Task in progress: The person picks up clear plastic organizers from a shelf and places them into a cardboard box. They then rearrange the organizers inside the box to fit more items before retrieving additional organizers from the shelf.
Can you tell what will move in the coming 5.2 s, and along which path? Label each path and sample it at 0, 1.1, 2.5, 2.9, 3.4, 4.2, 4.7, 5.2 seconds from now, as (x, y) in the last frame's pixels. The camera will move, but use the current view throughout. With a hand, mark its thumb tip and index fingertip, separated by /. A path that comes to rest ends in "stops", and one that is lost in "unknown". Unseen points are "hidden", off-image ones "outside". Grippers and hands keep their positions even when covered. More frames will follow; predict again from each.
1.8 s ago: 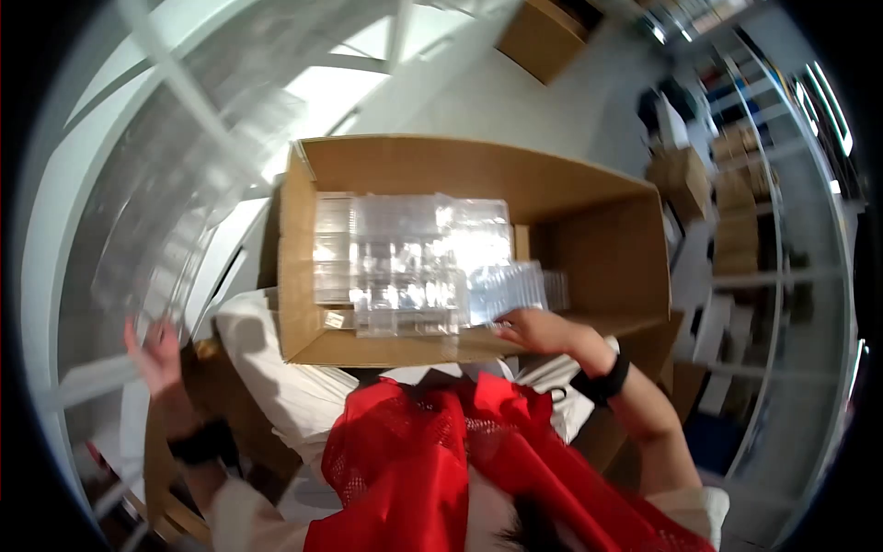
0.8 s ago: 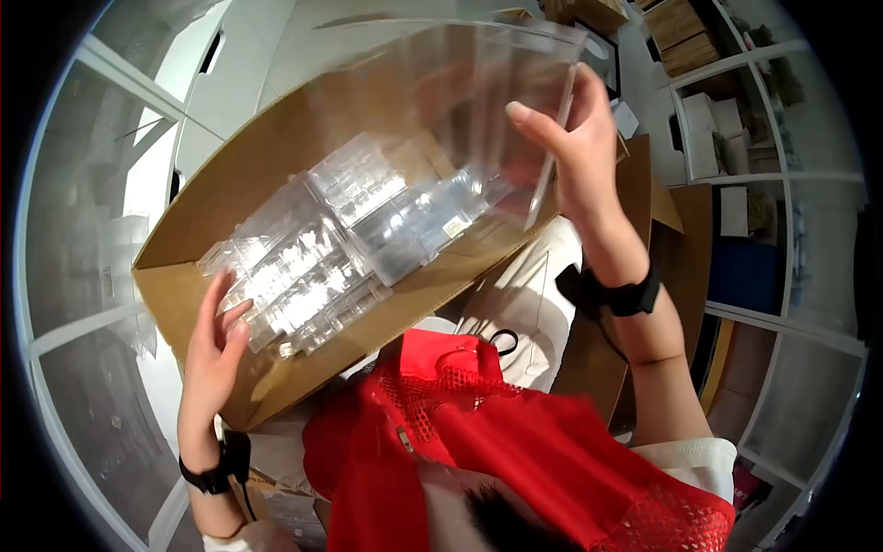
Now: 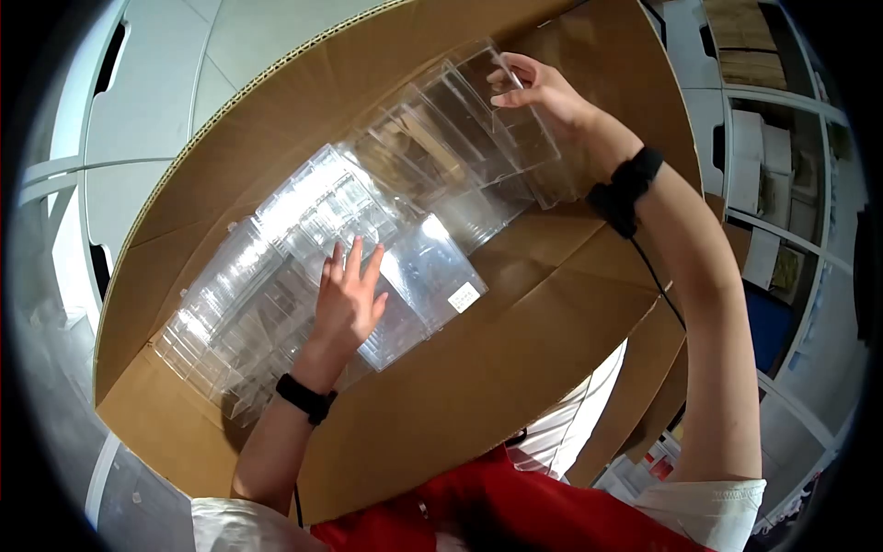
clear divided organizer tray: (458, 131) (471, 282) (475, 116) (438, 130) (429, 136) (445, 129) (445, 130) (426, 142)
left hand: (381, 293)/(379, 247) (393, 406)/(301, 331) (429, 174)/(425, 167) (407, 166)/(401, 167) (412, 161)/(403, 166) (406, 158)/(410, 138) (358, 228)/(370, 187) (340, 236)/(341, 193)
right hand: (502, 98)/(495, 60) (566, 163)/(543, 169) (533, 87)/(530, 87) (484, 105)/(487, 100) (465, 100)/(477, 96) (395, 143)/(392, 118) (409, 160)/(391, 148) (445, 167)/(435, 155)

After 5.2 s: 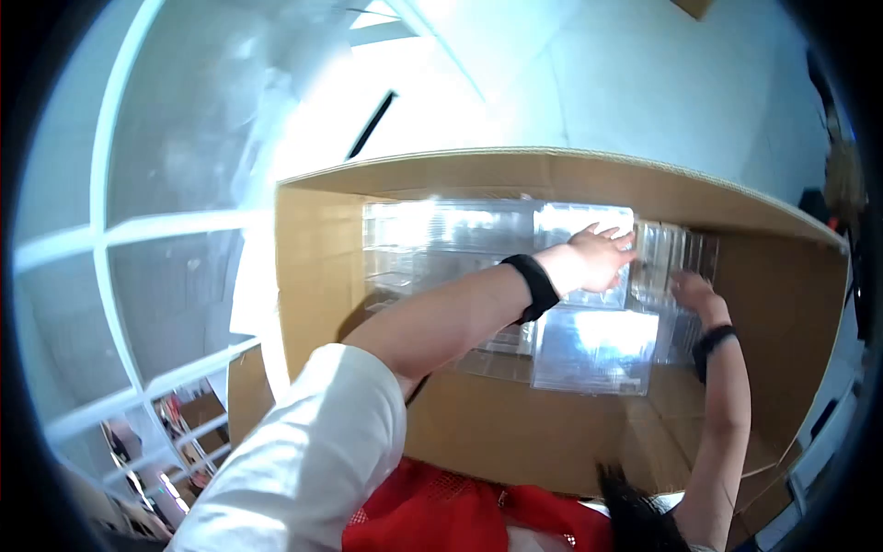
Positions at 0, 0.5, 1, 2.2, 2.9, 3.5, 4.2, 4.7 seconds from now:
plastic-wrapped clear organizer with label: hidden (213, 211) (261, 176) (254, 280) (278, 346) (770, 447) (694, 265) (675, 261)
left hand: (610, 281)/(629, 255) (233, 279)/(253, 288) (254, 202)/(273, 205) (273, 328)/(263, 313) (219, 425)/(228, 391) (591, 394)/(609, 319) (576, 383)/(618, 328) (578, 383)/(614, 326)
right hand: (677, 291)/(675, 276) (681, 352)/(685, 330) outside/(675, 550) outside/(612, 532) outside/(360, 523) unknown

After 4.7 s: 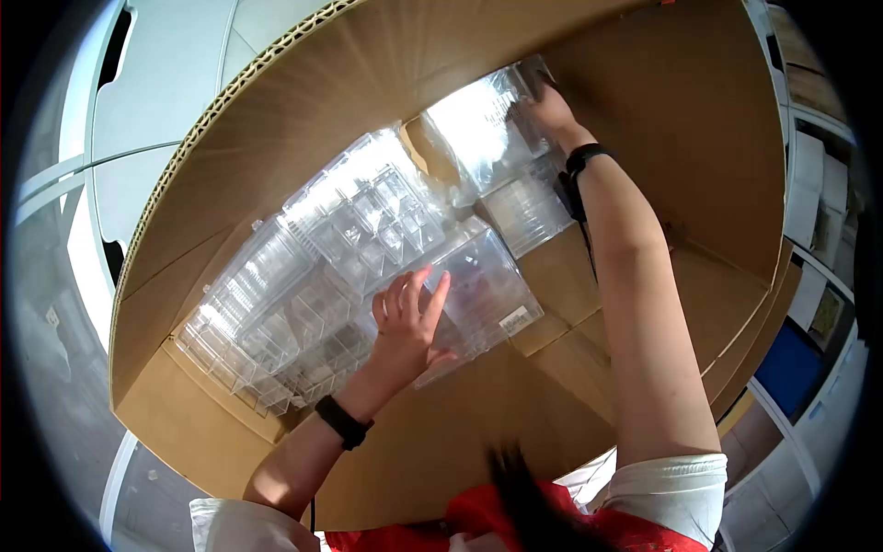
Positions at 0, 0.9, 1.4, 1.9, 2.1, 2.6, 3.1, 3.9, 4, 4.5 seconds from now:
clear lidded grid organizer: hidden hidden hidden (134, 464) (134, 464) (138, 473) (136, 490) (143, 482) (144, 480) (160, 464)
left hand: (455, 359)/(441, 280) (447, 341)/(448, 273) (170, 508)/(161, 480) (139, 495)/(134, 495) (142, 485)/(131, 491) (130, 491)/(126, 494) (141, 505)/(139, 510) (156, 509)/(152, 493) (161, 515)/(151, 497) (168, 494)/(162, 478)
right hand: (517, 97)/(523, 84) (547, 163)/(542, 138) (482, 370)/(464, 326) (394, 534)/(371, 506) (391, 528)/(372, 499) (348, 520)/(327, 489) (363, 519)/(342, 492) (129, 490)/(126, 458) (130, 481)/(127, 454) (150, 473)/(143, 443)

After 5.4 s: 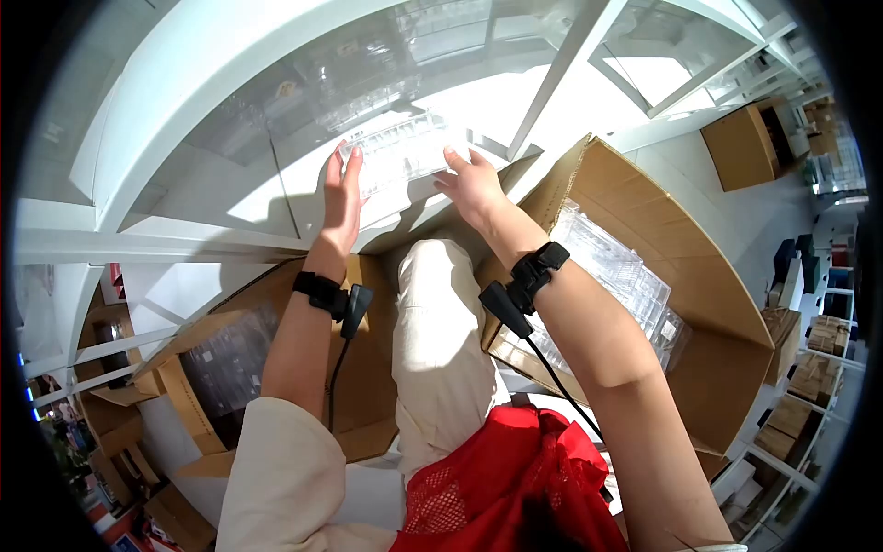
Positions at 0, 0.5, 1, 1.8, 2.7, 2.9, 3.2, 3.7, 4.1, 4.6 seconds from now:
clear lidded grid organizer: (397, 155) (407, 167) (501, 237) (689, 385) (709, 358) (704, 348) (708, 345) (696, 335) (668, 314) (656, 322)
left hand: (356, 151)/(353, 141) (387, 204)/(366, 161) (395, 261)/(410, 198) (543, 282)/(572, 240) (708, 298)/(698, 319) (723, 295)/(719, 302) (732, 340)/(733, 318) (670, 337)/(680, 316) (615, 336)/(624, 318) (614, 339)/(622, 323)
right hand: (445, 147)/(459, 148) (431, 159)/(468, 166) (576, 280)/(594, 220) (713, 385)/(715, 381) (743, 391)/(741, 360) (747, 380)/(731, 359) (750, 369)/(722, 358) (711, 343)/(721, 355) (676, 316)/(691, 325) (668, 319)/(683, 328)

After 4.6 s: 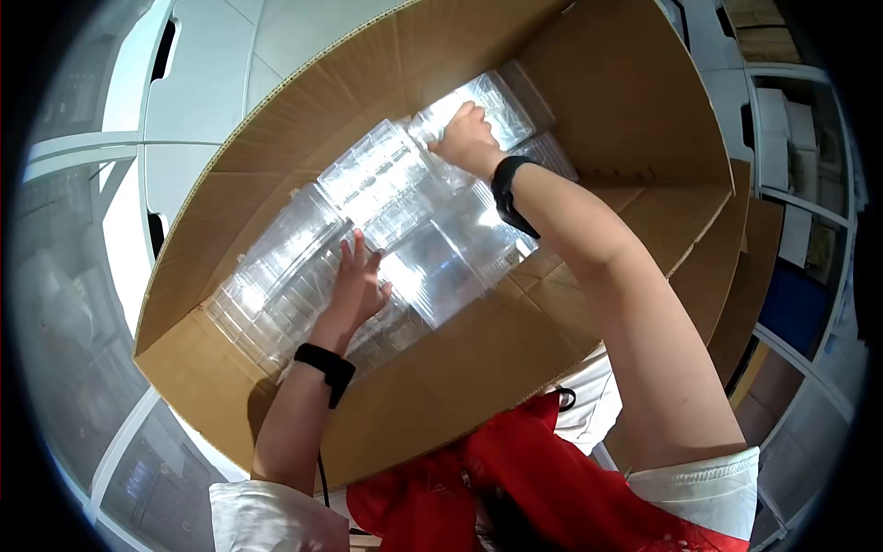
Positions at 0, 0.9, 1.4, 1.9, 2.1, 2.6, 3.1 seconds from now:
clear lidded grid organizer: (444, 142) (479, 126) (475, 107) (438, 133) (434, 136) (437, 143) (430, 144)
left hand: (389, 286)/(381, 252) (435, 119)/(476, 133) (469, 123)/(459, 110) (451, 156)/(418, 147) (453, 158)/(420, 143) (397, 198)/(383, 156) unknown
right hand: (431, 143)/(471, 109) (497, 190)/(541, 109) (487, 118)/(488, 104) (445, 145)/(454, 122) (444, 155)/(454, 125) (446, 119)/(453, 129) (445, 116)/(442, 135)

